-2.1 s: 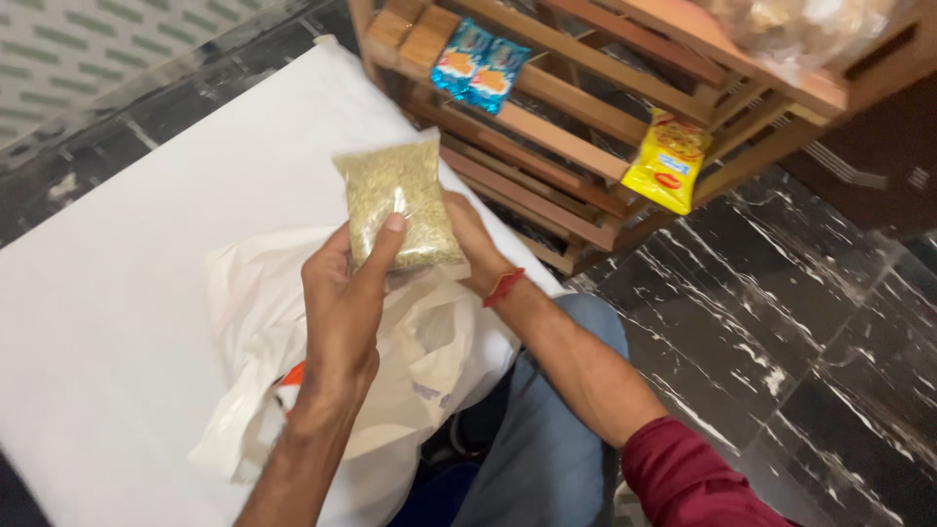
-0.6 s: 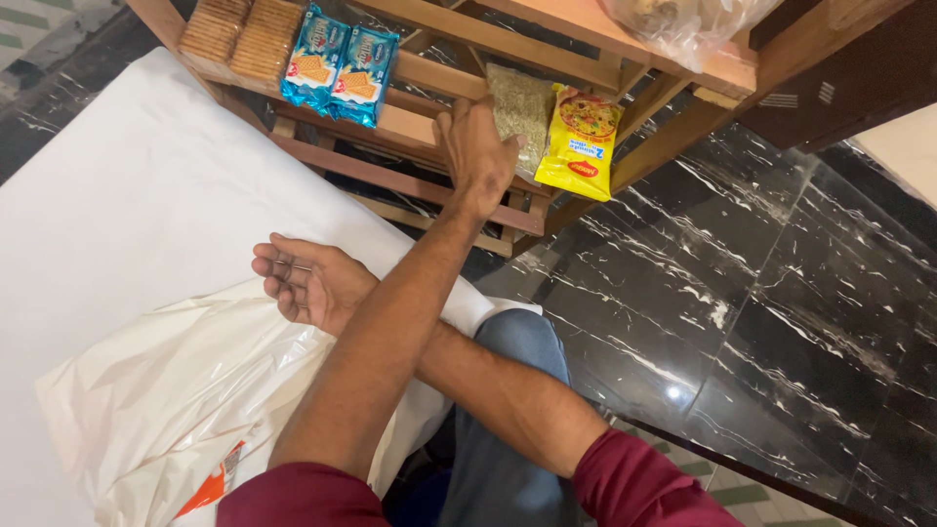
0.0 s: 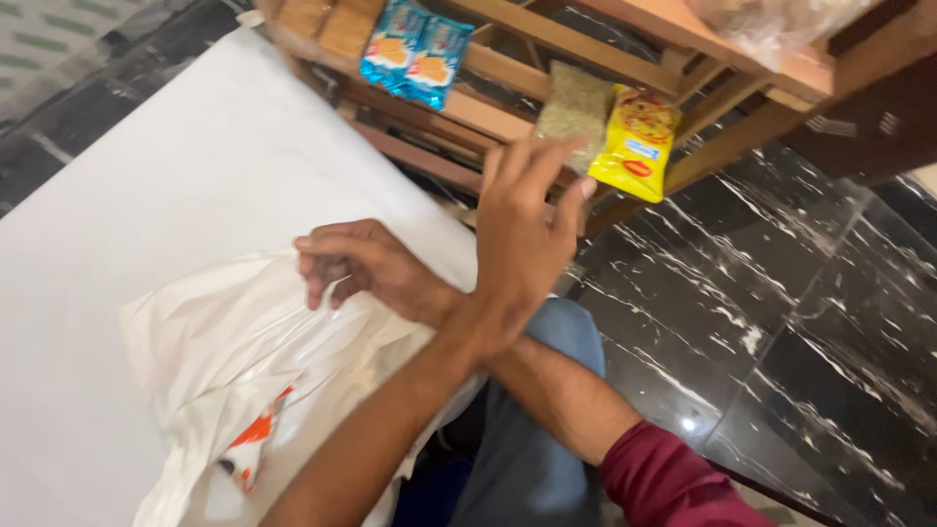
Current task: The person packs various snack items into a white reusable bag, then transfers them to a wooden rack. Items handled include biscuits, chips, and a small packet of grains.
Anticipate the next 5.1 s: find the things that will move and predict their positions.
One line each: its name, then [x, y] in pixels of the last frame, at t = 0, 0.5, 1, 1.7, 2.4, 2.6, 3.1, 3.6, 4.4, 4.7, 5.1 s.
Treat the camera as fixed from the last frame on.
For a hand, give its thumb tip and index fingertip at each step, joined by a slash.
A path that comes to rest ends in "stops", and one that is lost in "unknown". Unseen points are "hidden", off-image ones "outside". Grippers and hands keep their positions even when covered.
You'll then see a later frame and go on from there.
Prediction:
small gold and blue snack pack: hidden hidden [270, 324] [304, 352] [405, 146] [488, 84] [525, 60] [523, 49] [518, 42] [509, 63] [509, 63]
white plastic shopping bag: [263, 381] [269, 423] [288, 421] [267, 417] [262, 390] stops
left hand: [586, 184]/[579, 139] [311, 418]/[311, 405] [251, 416]/[203, 373] [299, 412]/[231, 379] [418, 194]/[367, 146] [493, 144]/[449, 98] [540, 113]/[511, 73] [533, 113]/[509, 68] [520, 110]/[510, 73] [483, 150]/[485, 118] [380, 351]/[367, 318]
right hand: [307, 242]/[312, 274] [311, 363]/[285, 352] [315, 347]/[258, 301] [313, 368]/[282, 326] [421, 148]/[418, 113] [507, 89]/[509, 72] [547, 57]/[566, 45] [537, 54]/[560, 26] [529, 43]/[555, 19] [479, 63]/[485, 59] [311, 269]/[334, 280]

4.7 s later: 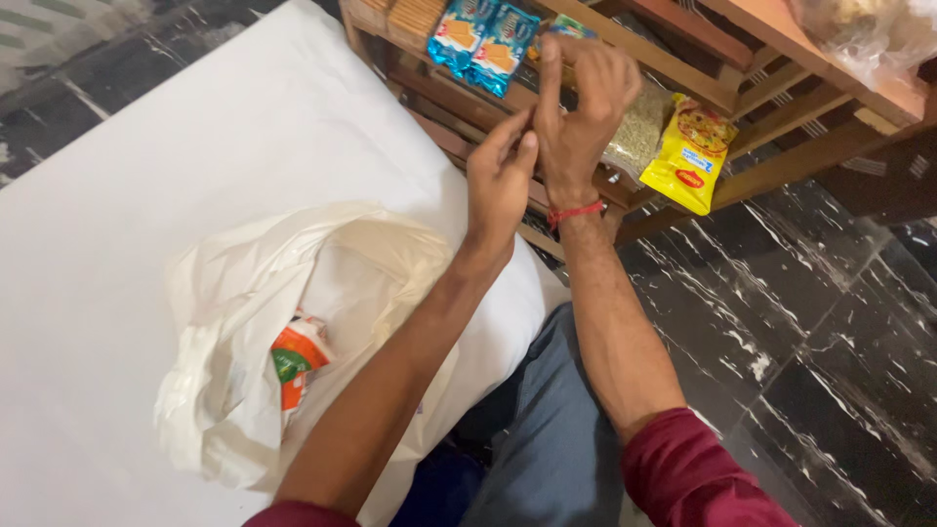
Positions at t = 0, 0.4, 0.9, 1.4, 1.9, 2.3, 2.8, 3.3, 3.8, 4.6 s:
orange and white Tata salt packet: [297, 359] [297, 359] [250, 361] [265, 369] [258, 427] [359, 418] outside outside outside outside
white plastic shopping bag: [300, 340] [300, 340] [276, 342] [289, 358] [290, 364] [260, 398] [304, 388] [318, 365] [327, 353] [317, 361]
left hand: [533, 134]/[538, 105] [422, 309]/[411, 277] [270, 415]/[184, 374] [238, 443]/[171, 390] [216, 432]/[175, 401] [201, 444]/[159, 405] [236, 429]/[189, 382] [269, 407]/[218, 368] [284, 396]/[232, 362] [271, 395]/[218, 359]
right hand: [548, 48]/[553, 45] [371, 220]/[391, 233] [288, 382]/[279, 323] [236, 395]/[275, 334] [270, 450]/[275, 428] [385, 400]/[383, 390] outside outside outside outside

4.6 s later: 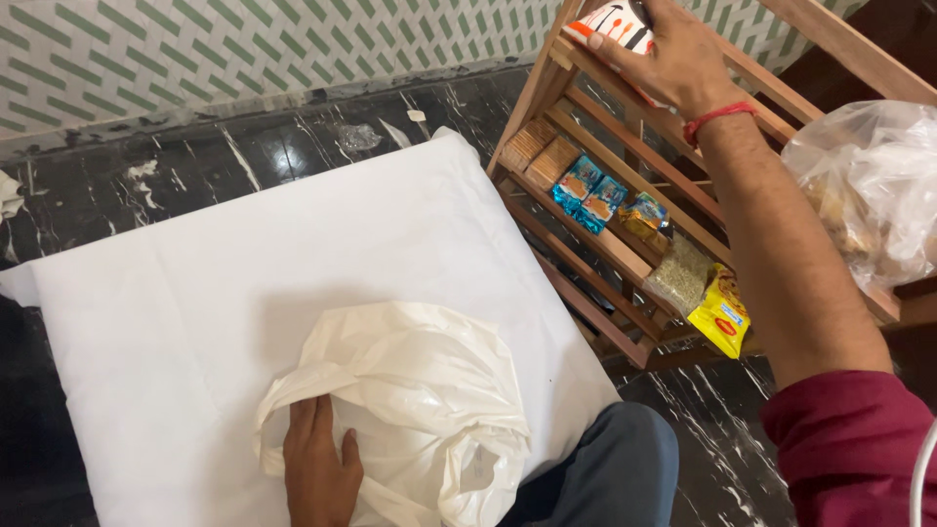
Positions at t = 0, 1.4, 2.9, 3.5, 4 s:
orange and white Tata salt packet: [615, 23] [619, 66] stops
white plastic shopping bag: [398, 413] [395, 449] [175, 422] [239, 428] [239, 428]
left hand: [349, 433]/[319, 388] [335, 444]/[302, 411] [183, 458]/[248, 397] [342, 448]/[381, 421] [695, 266]/[718, 235]
right hand: [599, 49]/[630, 8] [483, 431]/[498, 372] [422, 423]/[444, 366] [579, 322]/[564, 321] [885, 259]/[936, 253]

